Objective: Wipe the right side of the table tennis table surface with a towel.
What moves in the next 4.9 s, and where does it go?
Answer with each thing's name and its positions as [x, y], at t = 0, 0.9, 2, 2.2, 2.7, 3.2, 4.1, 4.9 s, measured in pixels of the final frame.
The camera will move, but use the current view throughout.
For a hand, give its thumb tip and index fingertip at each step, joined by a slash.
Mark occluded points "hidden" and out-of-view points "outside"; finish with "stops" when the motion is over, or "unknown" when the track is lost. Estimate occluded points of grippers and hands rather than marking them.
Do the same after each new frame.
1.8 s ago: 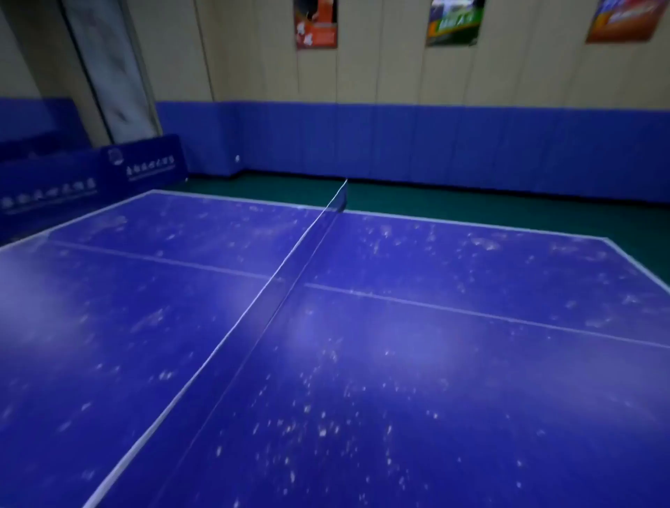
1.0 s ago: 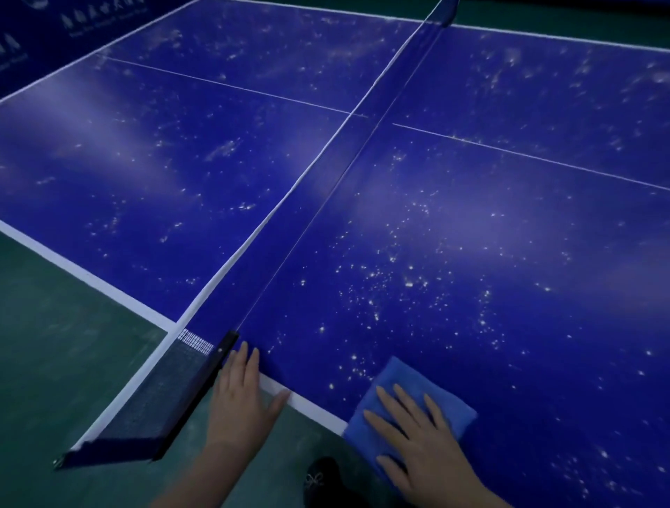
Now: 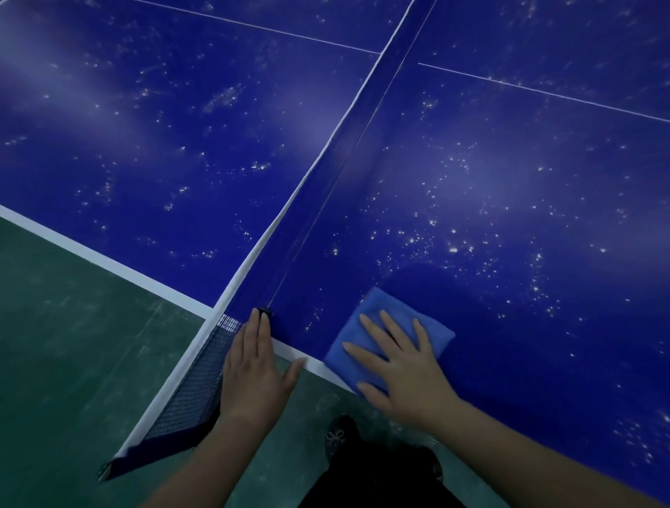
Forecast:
folded blue towel: [387, 348] [379, 321] [396, 229] [430, 188] [411, 143] [424, 124] [444, 136] [407, 136]
left hand: [303, 355]/[258, 312] [301, 357]/[251, 311] [336, 287]/[308, 258] [340, 275]/[313, 251] [338, 278]/[312, 257] stops
right hand: [361, 380]/[350, 341] [343, 343]/[337, 308] [367, 254]/[366, 224] [399, 200]/[403, 176] [391, 160]/[392, 140] [395, 137]/[398, 120] [412, 157]/[412, 138] [385, 151]/[382, 134]

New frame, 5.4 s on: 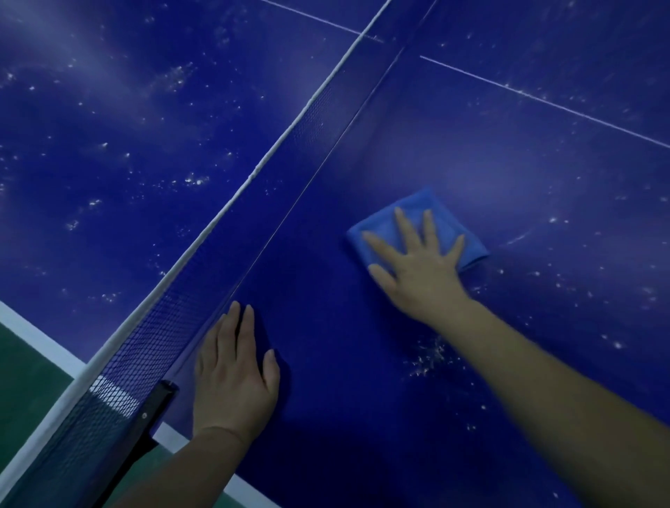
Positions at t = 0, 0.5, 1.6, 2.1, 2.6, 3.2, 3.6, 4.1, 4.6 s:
folded blue towel: [416, 241] [437, 284] [434, 383] [382, 419] [399, 446] [455, 499] [402, 469] [424, 475] outside
right hand: [374, 267]/[371, 234] [385, 307]/[386, 269] [394, 418]/[390, 370] [353, 455]/[350, 406] [355, 475]/[355, 426] [420, 482]/[425, 448] [368, 459]/[375, 423] [397, 475]/[410, 436] [424, 506]/[439, 462]

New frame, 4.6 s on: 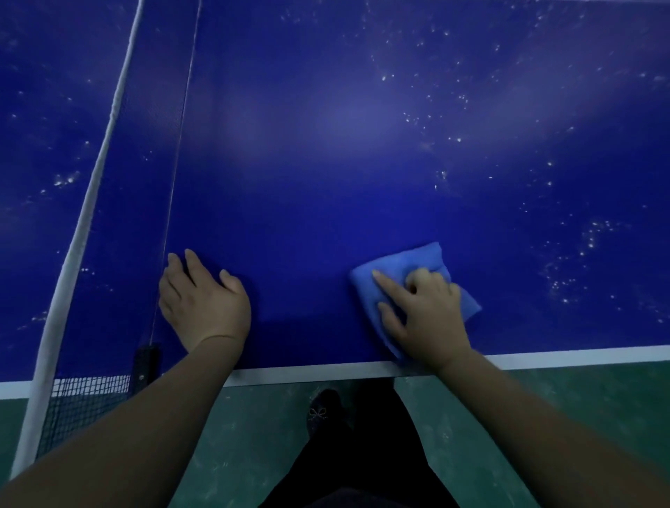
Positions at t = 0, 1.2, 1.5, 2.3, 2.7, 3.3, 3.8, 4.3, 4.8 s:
folded blue towel: [414, 299] [494, 256] [404, 236] [442, 184] [453, 129] [414, 119] [389, 99] [394, 76] [361, 68]
right hand: [388, 299]/[386, 270] [465, 244]/[476, 224] [381, 231]/[381, 207] [409, 177]/[416, 158] [425, 126]/[436, 112] [386, 108]/[391, 96] [370, 89]/[376, 79] [373, 70]/[377, 63] [348, 60]/[350, 50]

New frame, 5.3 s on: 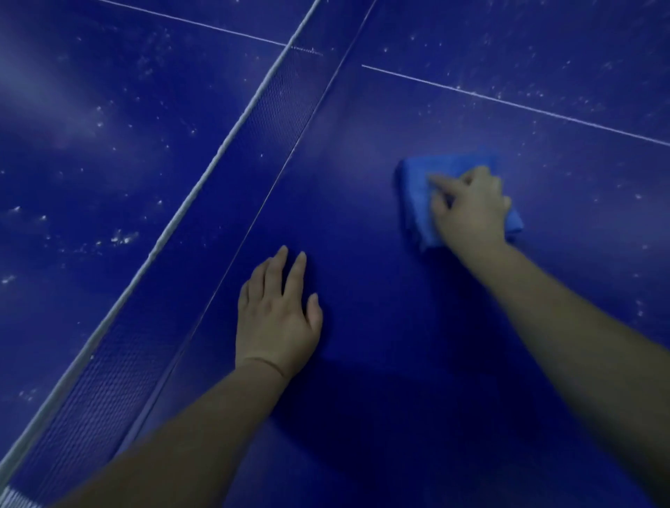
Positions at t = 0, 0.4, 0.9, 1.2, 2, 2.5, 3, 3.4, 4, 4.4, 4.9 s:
folded blue towel: [457, 201] [337, 201] [404, 102] [471, 142] [441, 139] [479, 158] [563, 204] [614, 216] [571, 166] [411, 223] [499, 201]
right hand: [426, 197]/[426, 180] [310, 226]/[292, 200] [365, 107]/[368, 88] [419, 142]/[434, 121] [407, 136]/[420, 112] [434, 158]/[450, 132] [503, 197]/[519, 172] [560, 210]/[578, 187] [521, 157]/[535, 135] [395, 248]/[384, 214] [462, 203]/[473, 172]

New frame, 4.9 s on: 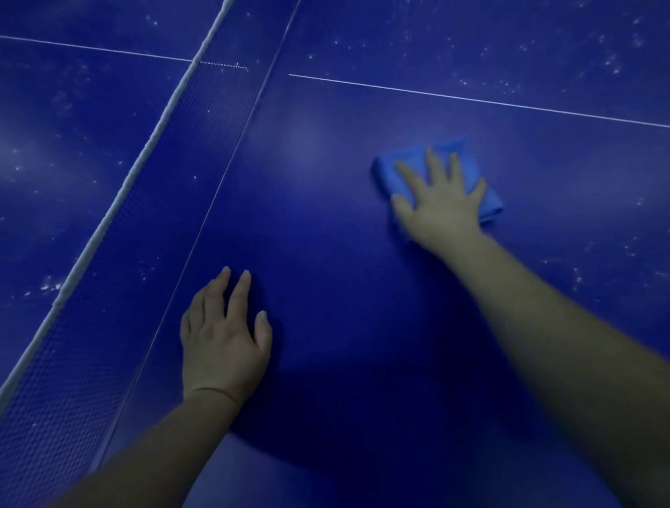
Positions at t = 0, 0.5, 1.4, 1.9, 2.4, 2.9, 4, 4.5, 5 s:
folded blue towel: [435, 189] [572, 232] [644, 391] [580, 432] outside outside outside outside outside
left hand: [259, 314]/[240, 278] [258, 314]/[241, 277] [259, 312]/[240, 276] [260, 311]/[240, 275] [258, 319]/[241, 284] [313, 453]/[307, 396] stops
right hand: [401, 195]/[407, 164] [512, 233]/[527, 203] [579, 378]/[591, 334] [540, 433]/[555, 384] [560, 498]/[575, 441] outside/[515, 498] outside outside outside

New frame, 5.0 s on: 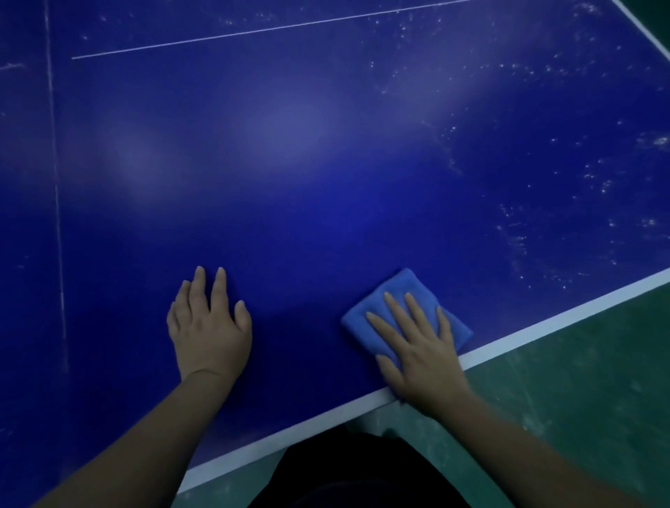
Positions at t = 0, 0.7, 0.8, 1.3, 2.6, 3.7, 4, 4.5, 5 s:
folded blue towel: [406, 327] [604, 266] [610, 262] [602, 230] [483, 181] [526, 190] [557, 226] [562, 267] [617, 267]
left hand: [235, 305]/[216, 275] [386, 282]/[365, 254] [385, 281]/[364, 254] [389, 277]/[362, 252] stops
right hand: [379, 355]/[372, 315] [571, 265]/[576, 239] [576, 260]/[583, 234] [566, 240]/[570, 213] [459, 198]/[452, 172] [492, 215]/[488, 186] [535, 245]/[526, 217] [556, 281]/[546, 250] [588, 277]/[582, 249]

